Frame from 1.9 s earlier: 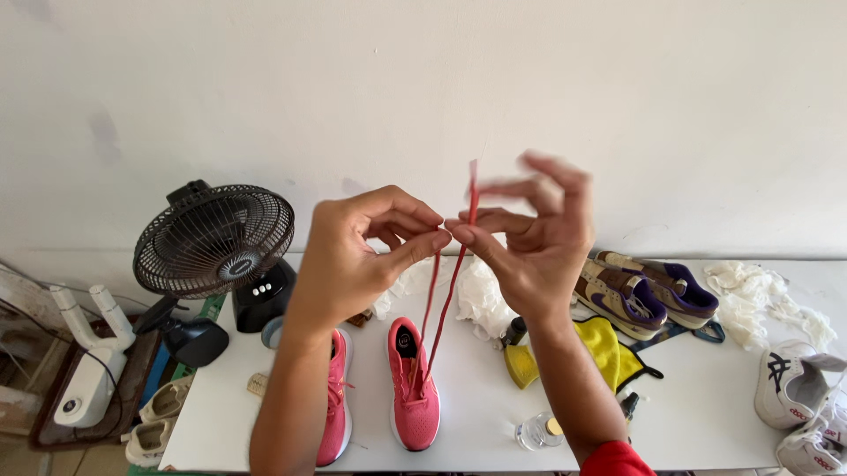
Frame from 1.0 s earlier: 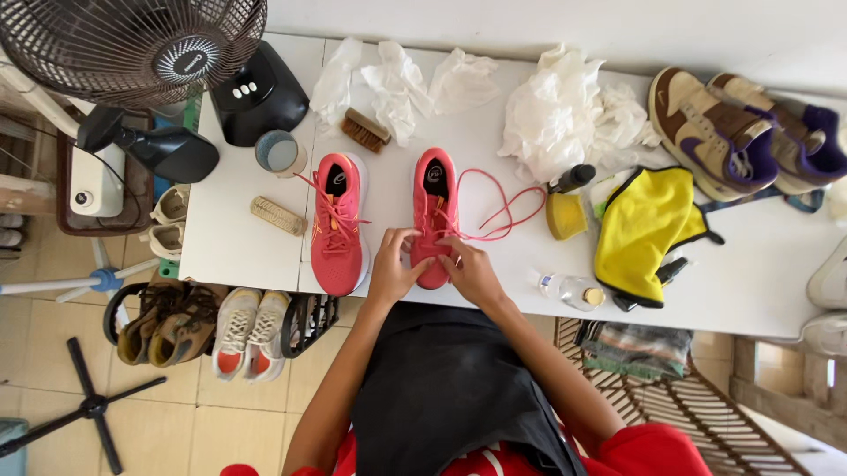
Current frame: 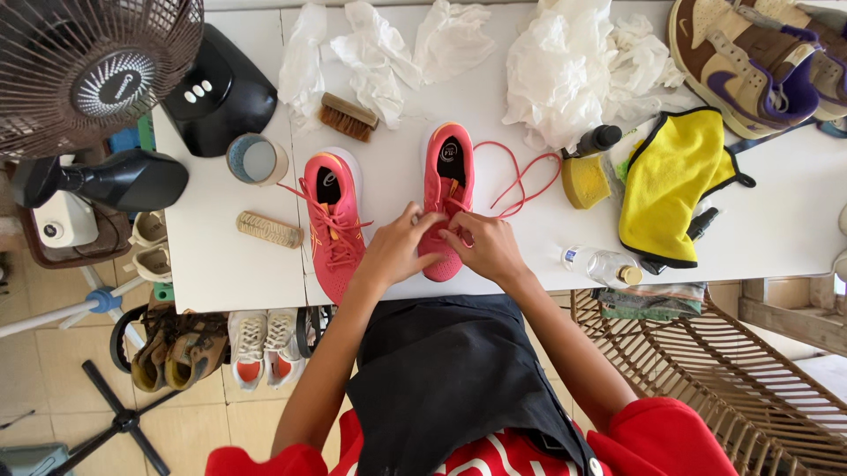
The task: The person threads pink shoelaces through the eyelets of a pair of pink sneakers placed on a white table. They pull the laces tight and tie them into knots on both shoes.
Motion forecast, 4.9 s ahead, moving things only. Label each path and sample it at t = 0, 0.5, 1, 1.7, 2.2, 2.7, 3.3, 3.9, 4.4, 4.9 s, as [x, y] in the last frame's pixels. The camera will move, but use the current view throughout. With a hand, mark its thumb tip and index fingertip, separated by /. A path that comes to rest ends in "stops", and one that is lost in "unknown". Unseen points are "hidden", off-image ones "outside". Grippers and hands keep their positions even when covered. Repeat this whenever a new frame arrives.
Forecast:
pink shoelace: [503, 188] [499, 187] [492, 188] [497, 204] [500, 203] [491, 239] [546, 312] [659, 263] [699, 292] [555, 202]
left hand: [442, 259]/[443, 220] [443, 246]/[438, 234] [441, 257]/[431, 258] [441, 247]/[430, 253] [452, 244]/[442, 251] [450, 267]/[458, 285] [425, 357]/[447, 427] unknown
right hand: [443, 234]/[452, 232] [456, 259]/[463, 260] [462, 239]/[471, 236] [454, 265]/[464, 267] [463, 275]/[462, 276] [480, 276]/[479, 270] [662, 358]/[643, 373] unknown

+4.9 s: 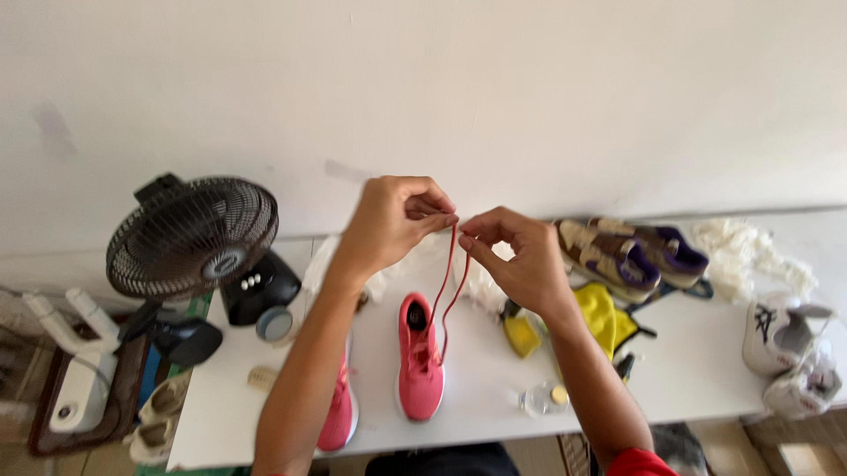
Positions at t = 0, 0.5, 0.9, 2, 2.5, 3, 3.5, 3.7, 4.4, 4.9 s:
pink sneaker: [418, 360] [418, 360] [419, 345] [417, 340] [418, 335] [417, 332] [419, 338] [420, 341] [426, 355] [426, 355]
pink shoelace: [447, 291] [437, 325] [436, 327] [433, 322] [437, 315] [435, 308] [446, 339] [450, 341] [427, 348] [427, 332]
left hand: [454, 225]/[453, 212] [414, 390]/[407, 376] [419, 378]/[414, 366] [411, 370]/[413, 352] [409, 369]/[413, 348] [407, 343]/[412, 322] [416, 378]/[400, 358] [419, 377]/[404, 370] [402, 344]/[408, 351] [413, 303]/[423, 302]
right hand: [460, 240]/[463, 229] [434, 400]/[432, 385] [427, 375]/[427, 367] [423, 356]/[423, 353] [421, 360]/[423, 356] [422, 364]/[426, 365] [422, 383]/[436, 379] [421, 378]/[429, 379] [439, 364]/[435, 364] [449, 324]/[438, 327]

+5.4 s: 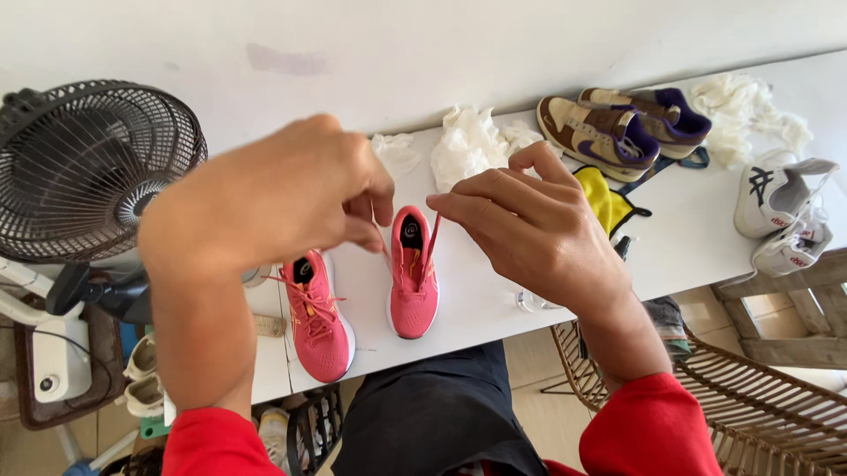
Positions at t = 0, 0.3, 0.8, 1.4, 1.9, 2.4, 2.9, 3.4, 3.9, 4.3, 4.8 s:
pink shoelace: [429, 251] [434, 245] [461, 198] [483, 191] [491, 192] [509, 199] [485, 297] [441, 294] [434, 299] [417, 282] [393, 318]
left hand: [381, 258]/[371, 244] [410, 152]/[405, 171] [503, 79]/outside [538, 46]/outside [541, 23]/outside [566, 37]/outside [194, 330]/[194, 335] [402, 293]/[396, 283] [404, 290]/[401, 284] [390, 277]/[387, 278] [395, 296]/[389, 284]
right hand: [441, 200]/[438, 201] [468, 170]/[454, 171] [500, 51]/[528, 8] outside [549, 3]/outside [565, 1]/[569, 6] [554, 154]/[552, 139] [421, 282]/[426, 279] [410, 284]/[412, 283] [398, 297]/[405, 276] [408, 303]/[403, 266]

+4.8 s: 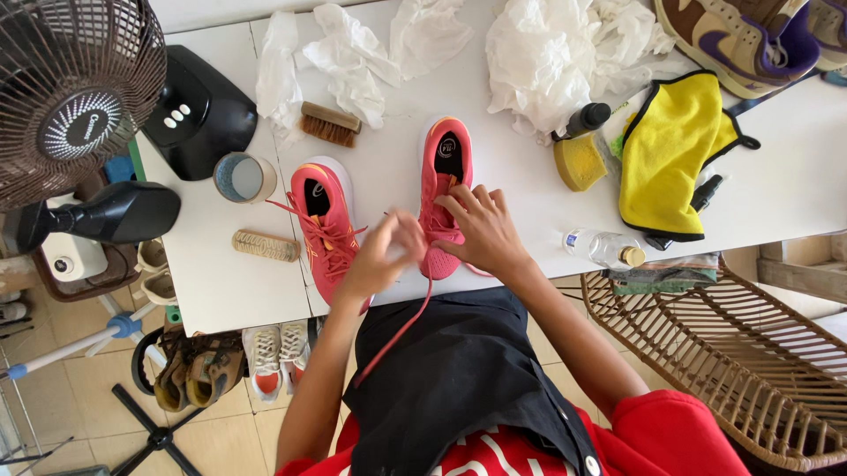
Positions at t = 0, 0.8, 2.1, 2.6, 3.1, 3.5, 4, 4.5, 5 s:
pink sneaker: [445, 197] [441, 199] [438, 201] [437, 201] [437, 203] [436, 208] [439, 207] [440, 210] [450, 223]
pink shoelace: [426, 278] [432, 232] [427, 232] [424, 233] [425, 230] [427, 236] [429, 236] [431, 239] [446, 241]
left hand: [430, 253]/[422, 232] [440, 245]/[424, 213] [420, 232]/[416, 219] [412, 219]/[414, 232] [414, 228]/[409, 230] [411, 228]/[414, 239] [405, 234]/[401, 245] [409, 234]/[413, 246] [408, 231]/[414, 241]
right hand: [439, 245]/[438, 202] [449, 225]/[442, 218] [437, 226]/[443, 221] [439, 228]/[449, 236] [438, 221]/[430, 209] [442, 231]/[437, 232] [453, 249]/[449, 230] [457, 258]/[455, 236] [481, 244]/[483, 243]

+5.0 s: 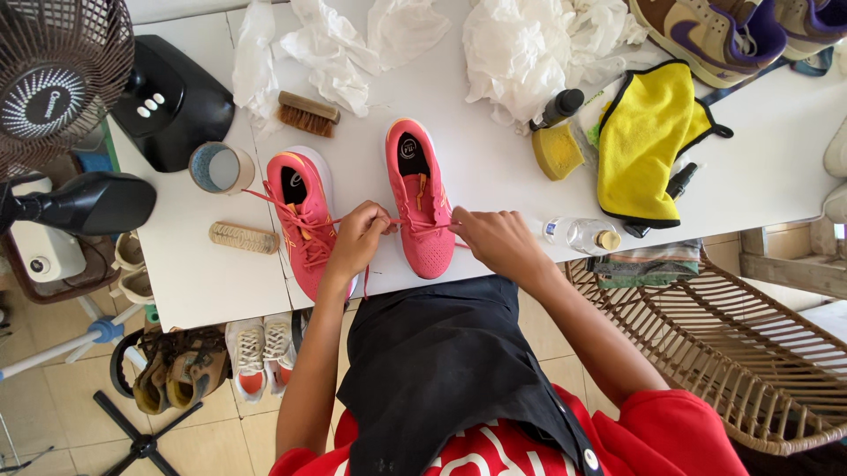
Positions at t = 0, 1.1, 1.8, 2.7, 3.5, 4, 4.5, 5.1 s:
pink sneaker: [420, 198] [420, 198] [431, 219] stops
pink shoelace: [423, 227] [441, 254] [433, 266] [441, 235] [456, 228] [450, 239] [451, 241] [463, 231]
left hand: [386, 218]/[393, 229] [419, 291]/[424, 252] [436, 275]/[435, 271] [433, 227]/[430, 233] [453, 238]/[444, 235] [452, 258]/[437, 244] [448, 261]/[437, 244] [439, 245]/[442, 237]
right hand: [458, 229]/[460, 228] [449, 289]/[455, 308] [451, 271]/[458, 281] [452, 212]/[451, 215] [471, 228]/[470, 227] [459, 238]/[469, 230] [457, 242]/[465, 238] [466, 249]/[477, 208]

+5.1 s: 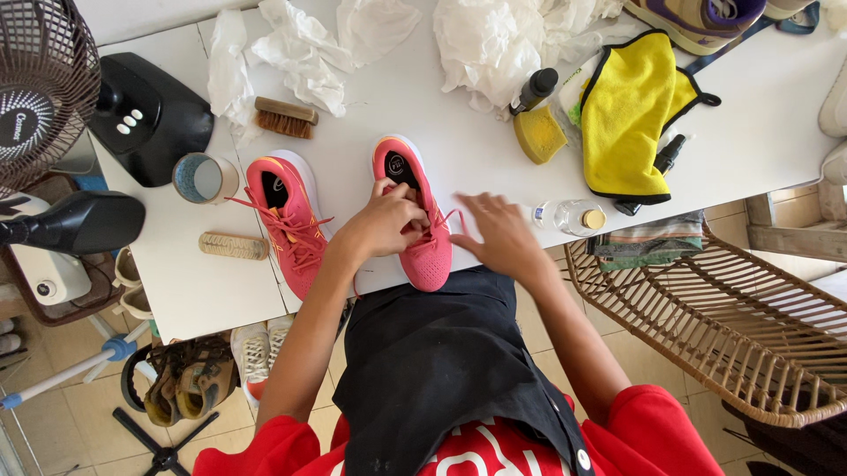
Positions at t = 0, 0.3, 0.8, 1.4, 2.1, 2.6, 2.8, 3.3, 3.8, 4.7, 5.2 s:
pink shoelace: [443, 222] [434, 226] [438, 229] [415, 237] [398, 243] [415, 377] [400, 427] outside [391, 452] [403, 230] [391, 236]
left hand: [423, 238]/[426, 230] [428, 234]/[422, 227] [423, 231]/[422, 230] [400, 234]/[390, 240] [343, 290]/[351, 304] [244, 270]/[184, 357] unknown
right hand: [448, 240]/[456, 198] [438, 225]/[443, 226] [450, 219]/[453, 232] [431, 224]/[433, 232] [445, 263]/[431, 265] [481, 253]/[461, 269] [501, 167]/[522, 187] unknown

